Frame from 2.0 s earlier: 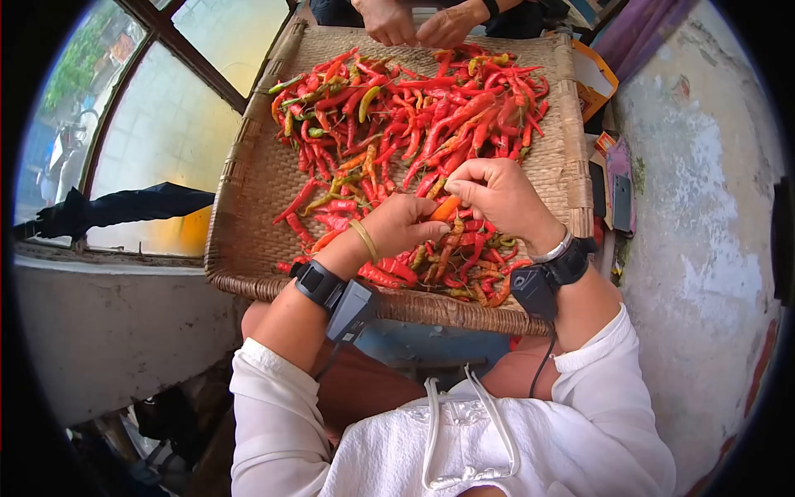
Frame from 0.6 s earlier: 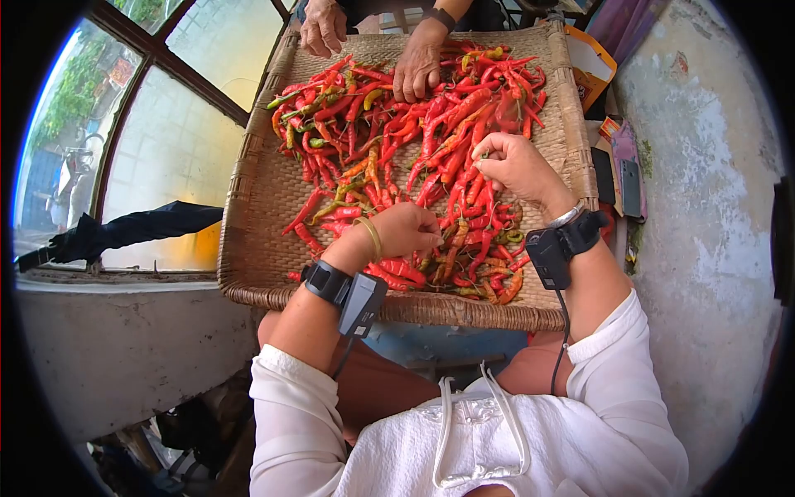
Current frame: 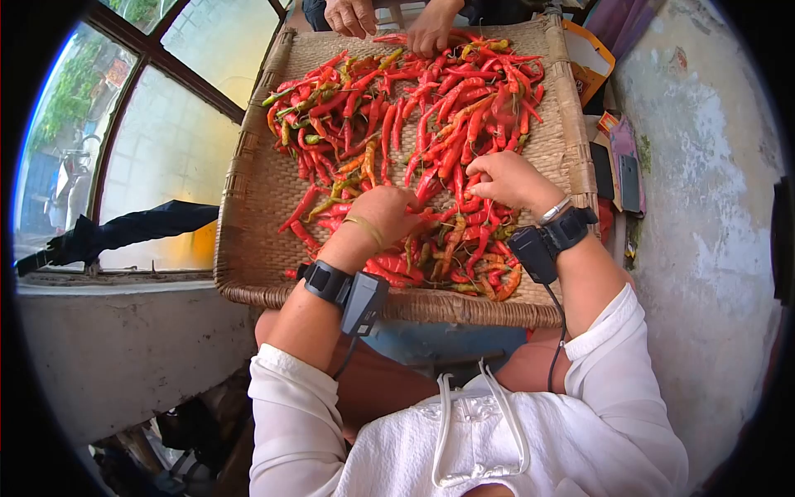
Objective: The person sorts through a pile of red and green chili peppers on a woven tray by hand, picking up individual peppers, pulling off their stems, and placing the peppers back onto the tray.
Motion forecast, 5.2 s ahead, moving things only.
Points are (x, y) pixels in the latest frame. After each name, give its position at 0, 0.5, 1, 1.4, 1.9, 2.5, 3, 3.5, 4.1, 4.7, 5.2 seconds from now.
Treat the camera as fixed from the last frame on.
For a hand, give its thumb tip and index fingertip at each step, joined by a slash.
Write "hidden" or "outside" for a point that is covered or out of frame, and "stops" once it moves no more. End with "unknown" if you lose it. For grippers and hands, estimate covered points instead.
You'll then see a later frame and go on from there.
brownish green chili pepper: hidden hidden hidden hidden hidden hidden (400, 193) (422, 205) hidden hidden hidden
left hand: (415, 219)/(412, 206) (360, 211)/(339, 172) (393, 220)/(385, 164) (398, 222)/(400, 203) (420, 200)/(411, 189) (395, 117)/(395, 118) (398, 189)/(399, 175) (411, 160)/(405, 164) (432, 216)/(426, 207) (419, 192)/(412, 190) (393, 188)/(407, 178)
right hand: (473, 186)/(473, 173) (471, 231)/(471, 214) (477, 214)/(483, 211) (475, 201)/(477, 191) (501, 188)/(495, 195) (486, 193)/(482, 193) (477, 211)/(477, 206) (481, 210)/(479, 206) (476, 215)/(476, 210) stops

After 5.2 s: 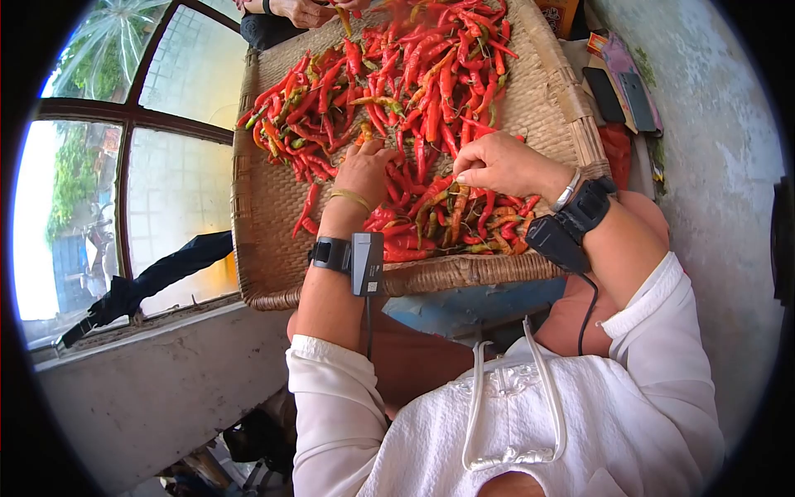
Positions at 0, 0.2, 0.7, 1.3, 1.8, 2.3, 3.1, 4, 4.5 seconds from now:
curved red chili pepper: hidden hidden hidden hidden hidden (448, 206) (391, 108) hidden hidden
left hand: (383, 170)/(394, 156) (389, 174)/(395, 157) (438, 201)/(431, 190) (449, 176)/(448, 187) (443, 184)/(446, 200) (390, 147)/(391, 156) (396, 142)/(398, 139) (449, 196)/(444, 204) (341, 105)/(349, 93)
right hand: (462, 182)/(465, 175) (461, 185)/(464, 178) (463, 183)/(466, 177) (450, 183)/(444, 168) (452, 186)/(434, 185) (485, 215)/(482, 209) (459, 133)/(454, 143) (449, 154)/(447, 161) (457, 144)/(458, 152)

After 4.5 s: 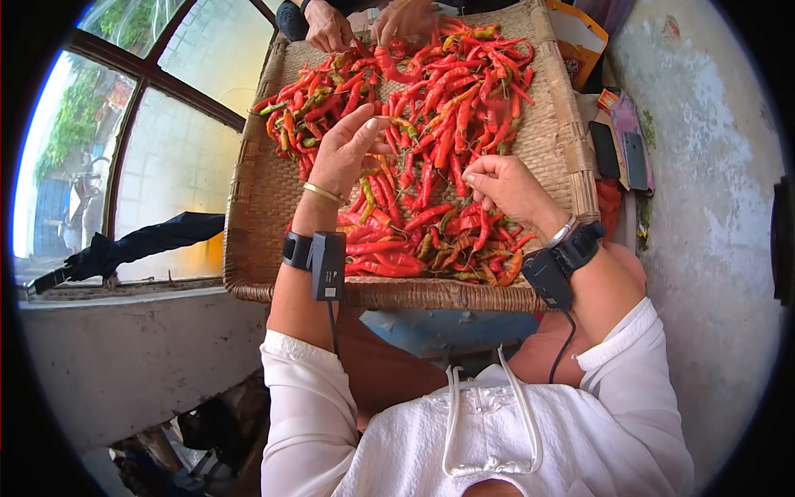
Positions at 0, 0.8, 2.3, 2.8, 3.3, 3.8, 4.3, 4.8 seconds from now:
large red chili pepper: hidden hidden (438, 200) (440, 173) (439, 153) stops
olive green chili pepper: hidden hidden hidden hidden hidden (444, 207) (450, 181) hidden
left hand: (371, 116)/(378, 107) (438, 214)/(433, 207) (428, 206)/(421, 213) (437, 198)/(434, 176) (408, 181)/(402, 176) (438, 215)/(434, 201) (434, 180)/(432, 177) (429, 178)/(428, 166)
right hand: (469, 176)/(467, 184) (452, 217)/(451, 202) (467, 177)/(466, 181) (466, 183)/(462, 181) (469, 179)/(465, 182) (466, 182)/(463, 185) (462, 203)/(456, 189) (469, 198)/(467, 185)

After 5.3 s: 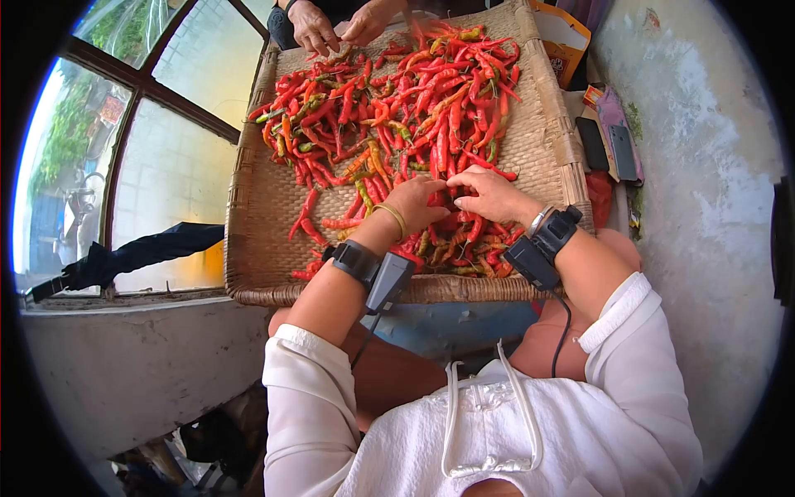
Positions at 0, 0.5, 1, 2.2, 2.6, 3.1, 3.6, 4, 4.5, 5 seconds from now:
thick red chili pepper: (441, 199) (434, 198) (407, 138) hidden hidden hidden hidden hidden hidden hidden
broad red chili pepper: hidden hidden (400, 202) (425, 153) hidden hidden hidden hidden hidden hidden
slender red chili pepper: hidden hidden hidden hidden hidden (431, 203) (434, 179) hidden hidden hidden
left hand: (443, 213)/(445, 184) (427, 203)/(427, 198) (385, 219)/(387, 204) (424, 210)/(420, 193) (429, 230)/(425, 214) (432, 226)/(421, 214) (417, 196)/(414, 201) (370, 186)/(369, 175) (381, 222)/(380, 210) (421, 203)/(418, 207)
right hand: (459, 203)/(452, 181) (436, 213)/(425, 191) (419, 93)/(426, 109) (427, 168)/(431, 169) (423, 119)/(416, 111) (447, 199)/(444, 197) (465, 156)/(464, 151) (450, 186)/(450, 177) (446, 203)/(446, 192) (431, 183)/(429, 186)

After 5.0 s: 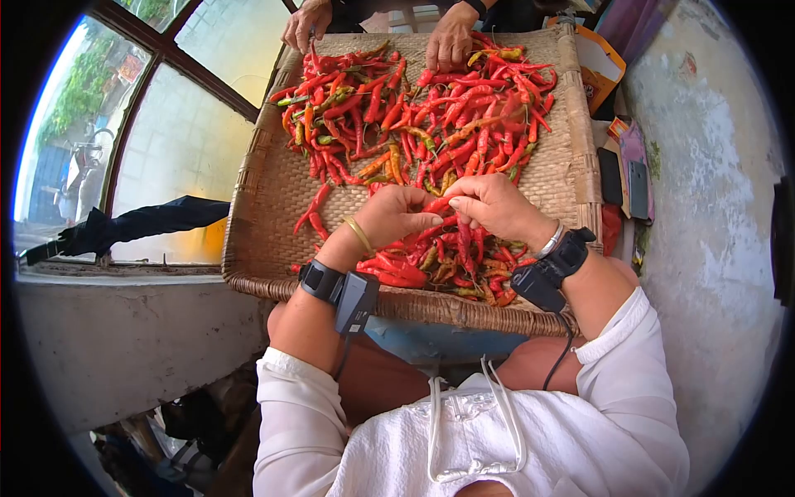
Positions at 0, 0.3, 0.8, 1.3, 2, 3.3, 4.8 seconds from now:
orange-red chili pepper: (439, 204) (459, 189) (464, 178) hidden hidden hidden hidden
left hand: (439, 220)/(434, 223) (412, 178)/(417, 196) (414, 193)/(426, 188) (416, 192)/(422, 192) (397, 243)/(389, 236) (392, 247)/(388, 235) (421, 245)/(418, 232)
right hand: (452, 202)/(450, 204) (482, 172)/(478, 181) (473, 150)/(466, 136) (475, 234)/(467, 222) (460, 227)/(451, 220) (459, 232)/(453, 219) (441, 235)/(434, 219)

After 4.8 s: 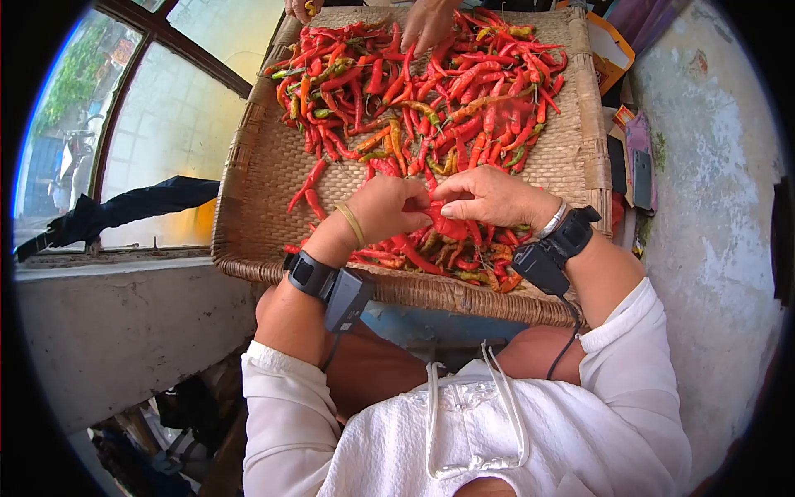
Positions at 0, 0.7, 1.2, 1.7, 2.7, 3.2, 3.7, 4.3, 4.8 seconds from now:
wide red chili pepper: (445, 221) (427, 215) (434, 196) (457, 225) hidden hidden hidden hidden hidden
long red chili pepper: hidden hidden hidden hidden (450, 211) (473, 161) hidden hidden hidden
left hand: (425, 226)/(421, 212) (406, 218)/(404, 207) (420, 190)/(422, 183) (399, 243)/(405, 232) (376, 214)/(375, 202) (377, 238)/(373, 228) (423, 216)/(424, 206) (390, 220)/(381, 214) (417, 200)/(406, 201)
right hand: (447, 216)/(439, 198) (474, 163)/(471, 161) (450, 210)/(440, 203) (475, 225)/(482, 226) (473, 216)/(465, 211) (485, 125)/(474, 116) (437, 210)/(430, 194) (500, 100)/(484, 94) (452, 209)/(441, 192)

